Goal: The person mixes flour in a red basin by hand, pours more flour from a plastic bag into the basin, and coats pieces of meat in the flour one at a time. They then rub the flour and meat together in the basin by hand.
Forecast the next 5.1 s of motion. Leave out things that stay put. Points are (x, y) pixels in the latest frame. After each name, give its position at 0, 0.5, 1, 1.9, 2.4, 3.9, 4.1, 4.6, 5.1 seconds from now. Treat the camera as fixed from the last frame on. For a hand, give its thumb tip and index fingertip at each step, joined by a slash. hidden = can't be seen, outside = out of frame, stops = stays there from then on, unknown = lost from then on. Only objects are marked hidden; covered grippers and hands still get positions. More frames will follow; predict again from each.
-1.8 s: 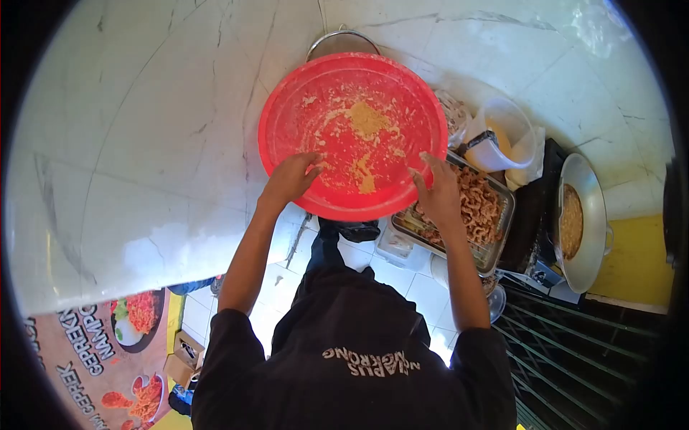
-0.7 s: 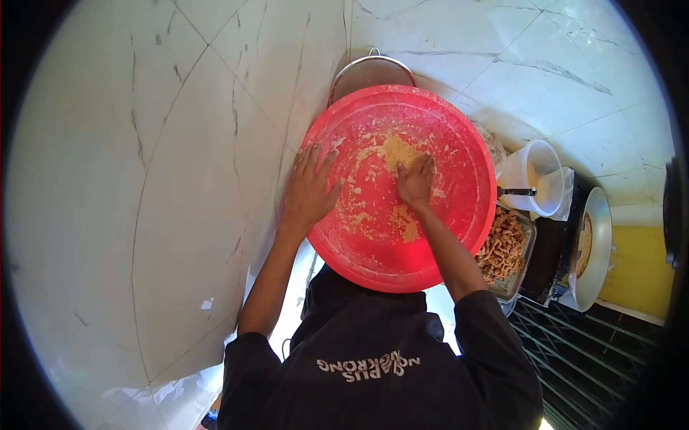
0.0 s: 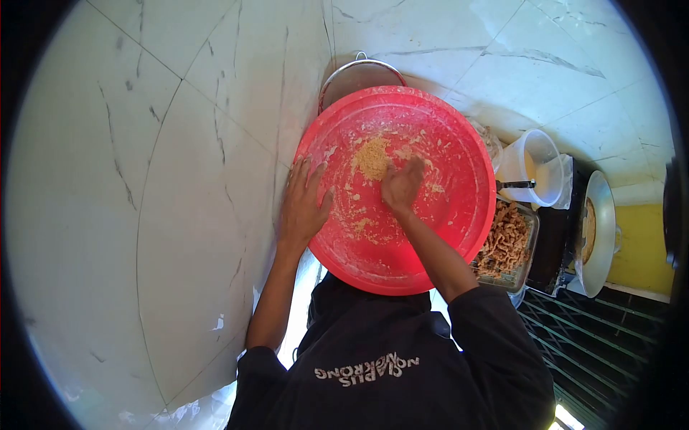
left hand: (331, 190)/(323, 163) (332, 188)/(324, 161) (332, 187)/(323, 163) (324, 187)/(321, 166) (320, 187)/(320, 168) (313, 186)/(315, 167) stops
right hand: (392, 165)/(416, 158) (362, 170)/(373, 152) (369, 182)/(393, 171) (405, 208)/(429, 196) (413, 231)/(392, 200) (363, 230)/(344, 212) (361, 213)/(343, 193) (371, 202)/(355, 176) (350, 194)/(341, 165)

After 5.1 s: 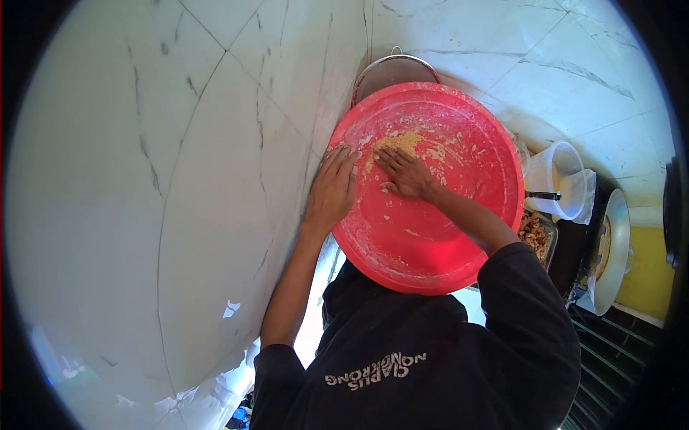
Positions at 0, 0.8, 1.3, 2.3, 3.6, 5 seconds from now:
clear plastic bag of flour: (586, 200) (586, 200) (586, 200) (586, 200) (586, 202) (522, 200)
left hand: (351, 172)/(355, 154) (353, 173)/(356, 155) (354, 171)/(356, 155) (358, 172)/(359, 158) (380, 181)/(373, 166) (481, 193)/(478, 194)
right hand: (381, 187)/(375, 156) (399, 188)/(396, 156) (409, 187)/(407, 155) (401, 165)/(423, 148) (592, 196)/(594, 194) (574, 185)/(579, 169)

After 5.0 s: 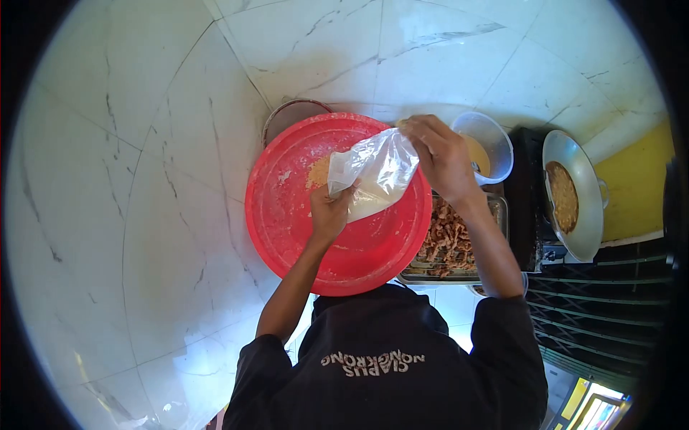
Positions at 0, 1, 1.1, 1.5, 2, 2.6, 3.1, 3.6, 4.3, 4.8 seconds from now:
clear plastic bag of flour: (377, 174) (362, 173) (359, 175) (354, 179) (366, 178) (359, 179) (364, 177) (364, 174) (350, 173) (378, 169)
left hand: (354, 185)/(356, 187) (302, 200)/(302, 194) (306, 204)/(306, 201) (304, 206)/(305, 204) (326, 211)/(326, 209) (313, 214)/(316, 212) (319, 211)/(322, 208) (327, 210)/(329, 207) (307, 212)/(310, 209) (338, 206)/(343, 199)
right hand: (414, 136)/(408, 120) (395, 170)/(402, 147) (394, 170)/(404, 144) (386, 175)/(394, 148) (401, 170)/(408, 141) (394, 169)/(402, 142) (404, 160)/(412, 138) (406, 153)/(413, 134) (384, 156)/(391, 141) (414, 153)/(421, 139)

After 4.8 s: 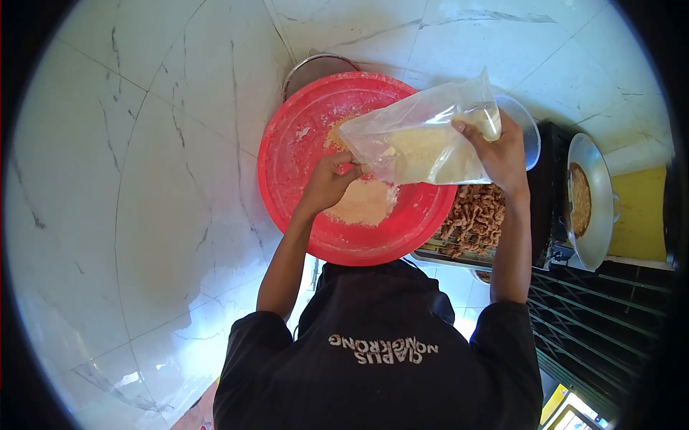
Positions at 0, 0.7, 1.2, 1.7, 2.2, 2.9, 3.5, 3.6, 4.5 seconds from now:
clear plastic bag of flour: (423, 134) (381, 135) (387, 138) (424, 139) (419, 149) (381, 169) (352, 146) (353, 147) (556, 118)
left hand: (364, 170)/(370, 162) (314, 172)/(316, 171) (318, 173)/(320, 169) (354, 164)/(358, 161) (378, 144)/(379, 139) (336, 126)/(338, 122) (299, 155)/(329, 137) (298, 158)/(326, 139) (302, 168)/(298, 158)
right hand: (458, 124)/(465, 111) (413, 121)/(420, 113) (426, 123)/(429, 115) (473, 118)/(473, 117) (451, 149)/(461, 126) (391, 148)/(384, 147) (402, 150)/(397, 148) (404, 153)/(399, 150) (596, 95)/(596, 102)

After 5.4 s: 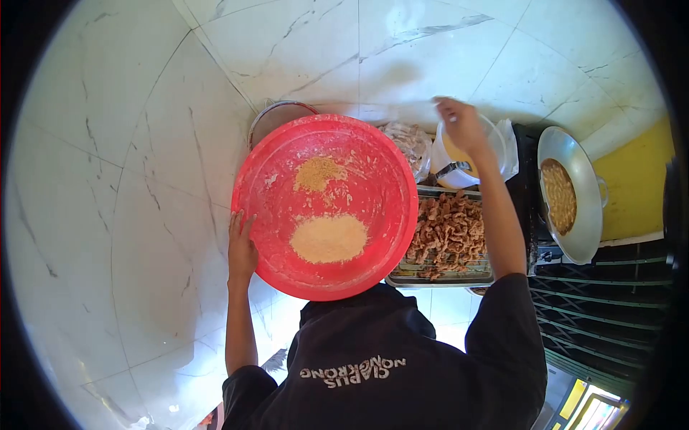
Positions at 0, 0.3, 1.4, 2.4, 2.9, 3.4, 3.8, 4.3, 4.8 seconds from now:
long strip of raw meat: hidden hidden (416, 129) (411, 116) (409, 131) (402, 138) (410, 125) (401, 68) (298, 184)
right hand: (440, 111)/(433, 102) (404, 153)/(405, 152) (424, 102)/(429, 96) (417, 99)/(425, 92) (411, 118)/(414, 116) (407, 135)/(407, 133) (416, 106)/(420, 105) (425, 29)/(418, 32) (318, 162)/(305, 159)

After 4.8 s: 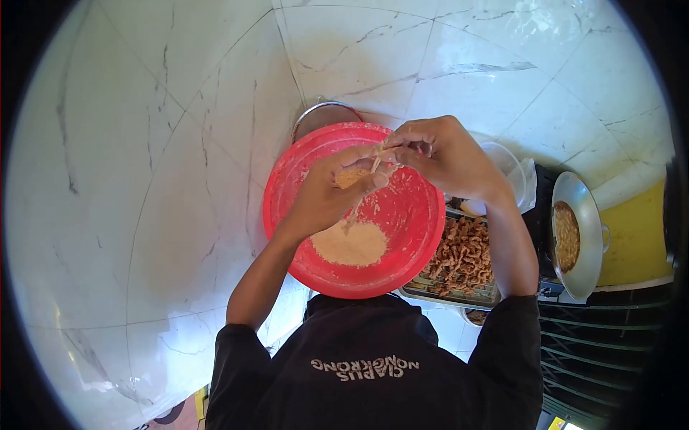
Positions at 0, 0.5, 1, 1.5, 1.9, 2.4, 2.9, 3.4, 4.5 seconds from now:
long strip of raw meat: (374, 169) (341, 159) (337, 167) (318, 193) (351, 191) (363, 188) (361, 190) (361, 189) (363, 194)
small piece of raw meat: hidden hidden hidden (373, 227) (362, 256) stops
left hand: (380, 175)/(383, 158) (322, 161)/(325, 163) (323, 168)/(327, 163) (320, 178)/(323, 171) (349, 192)/(353, 188) (352, 196)/(356, 196) (358, 197)/(361, 193) (356, 194)/(356, 190) (352, 199)/(355, 194)
right hand: (400, 153)/(387, 148) (383, 171)/(378, 165) (386, 168)/(388, 160) (377, 220)/(374, 210) (368, 200)/(361, 184) (402, 186)/(401, 174) (377, 203)/(372, 188) (384, 187)/(383, 176) (407, 191)/(407, 174)

